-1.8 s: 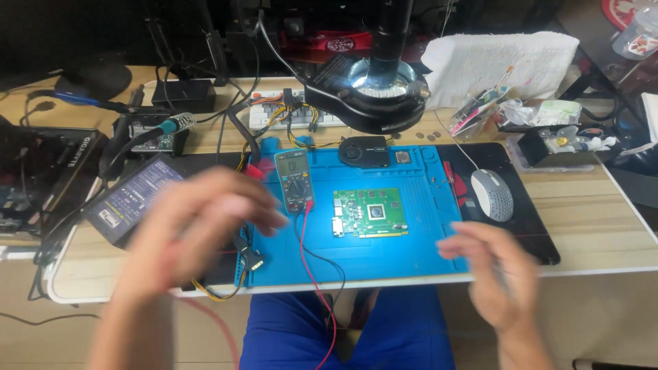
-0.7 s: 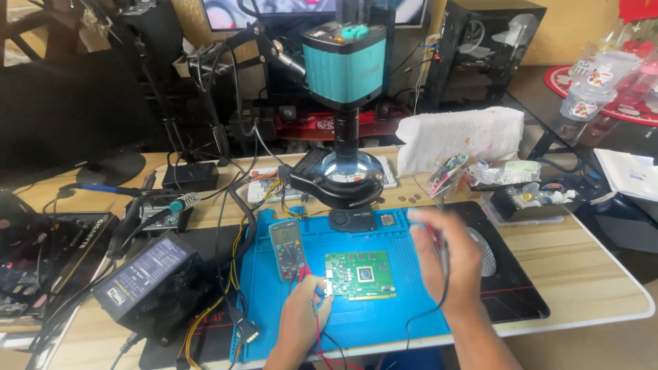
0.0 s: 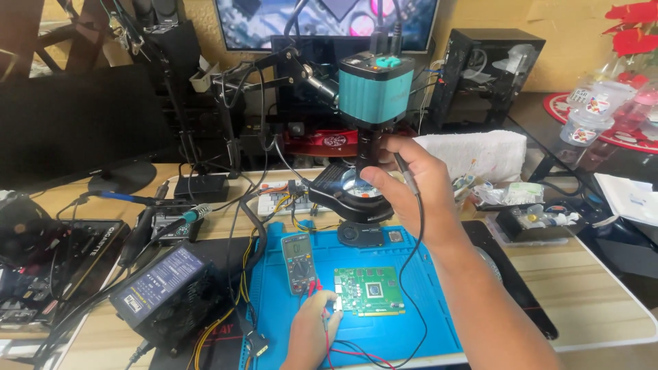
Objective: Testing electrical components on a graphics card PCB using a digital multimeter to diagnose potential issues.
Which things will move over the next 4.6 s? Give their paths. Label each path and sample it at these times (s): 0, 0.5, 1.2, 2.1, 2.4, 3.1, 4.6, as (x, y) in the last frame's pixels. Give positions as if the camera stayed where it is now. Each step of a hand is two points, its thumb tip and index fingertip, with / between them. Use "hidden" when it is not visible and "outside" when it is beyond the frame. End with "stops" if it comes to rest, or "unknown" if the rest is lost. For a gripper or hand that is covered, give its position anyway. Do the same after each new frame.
green graphics card PCB: (368, 291) (368, 291) (368, 292) (368, 288) (368, 287) (370, 280) (353, 285)
red multimeter probe: (320, 291) (319, 291) (319, 292) (325, 290) (324, 289) (329, 283) (311, 301)
black multimeter probe: (405, 173) (404, 173) (405, 174) (412, 290) (410, 289) (407, 290) (404, 295)
left hand: (340, 315)/(337, 300) (340, 315)/(337, 301) (340, 315)/(336, 301) (341, 313)/(341, 298) (340, 312)/(341, 297) (337, 302)/(343, 291) (324, 318)/(324, 309)
right hand: (364, 171)/(367, 148) (360, 172)/(369, 150) (360, 174)/(369, 150) (388, 314)/(396, 291) (388, 314)/(395, 290) (389, 304)/(395, 283) (386, 307)/(384, 286)

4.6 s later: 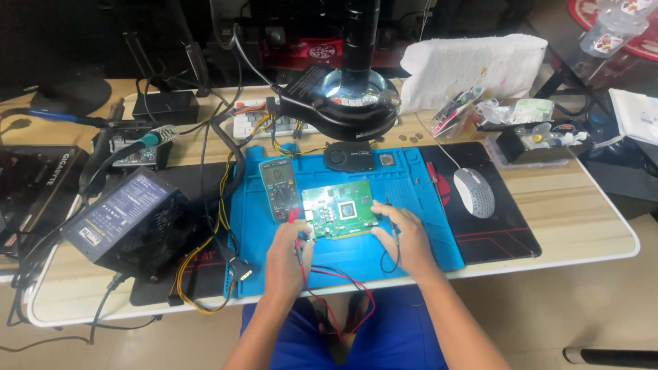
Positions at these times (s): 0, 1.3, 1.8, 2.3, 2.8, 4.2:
green graphics card PCB: (339, 210) (343, 205) (349, 199) (347, 198) stops
red multimeter probe: (294, 226) (301, 216) (307, 209) (304, 209) (307, 208) (299, 215)
left hand: (309, 242)/(309, 234) (319, 233)/(318, 227) (322, 225)/(321, 220) (319, 223)/(318, 218) (332, 231)/(325, 217) (314, 231)/(315, 224)
right hand: (373, 230)/(372, 209) (371, 222)/(375, 203) (377, 218)/(378, 201) (375, 219)/(376, 201) (377, 218)/(377, 203) (382, 210)/(373, 192)

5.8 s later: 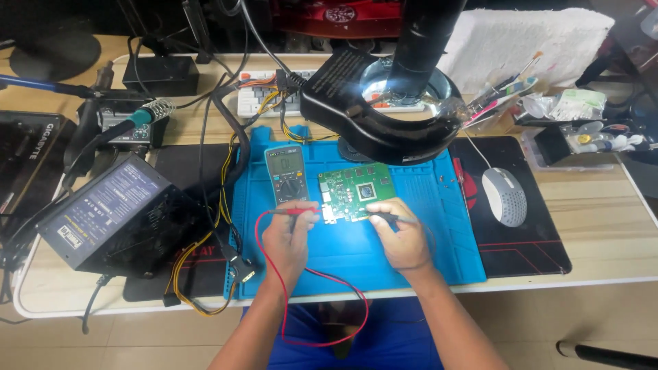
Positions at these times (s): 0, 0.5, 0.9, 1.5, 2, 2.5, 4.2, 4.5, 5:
red multimeter probe: (296, 212) (356, 283) (358, 328) (516, 266) (424, 233) (404, 224) (378, 214) stops
black multimeter probe: (383, 215) (378, 256) (371, 321) (214, 369) (272, 262) (305, 204) (293, 209) (299, 210) (304, 209)
left hand: (312, 209)/(312, 205) (362, 272)/(362, 265) (368, 337)/(346, 327) (234, 358)/(247, 366) (290, 258)/(306, 245) (323, 208)/(324, 205) (311, 211)/(311, 212) (319, 206)/(319, 211) (318, 212)/(319, 209)
right hand: (372, 215)/(369, 209) (378, 262)/(366, 234) (374, 336)/(351, 305) (505, 254)/(507, 250) (414, 231)/(414, 225) (389, 223)/(389, 217) (362, 220)/(364, 220) (360, 218)/(362, 218) (361, 217)/(364, 214)

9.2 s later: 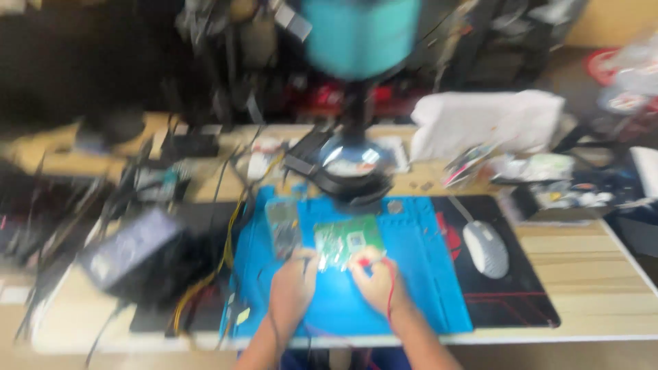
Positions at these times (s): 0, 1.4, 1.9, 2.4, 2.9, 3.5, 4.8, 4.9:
left hand: (315, 260)/(316, 257) (318, 262)/(318, 259) (319, 265)/(315, 263) (317, 261)/(316, 275) (316, 267)/(320, 257) unknown

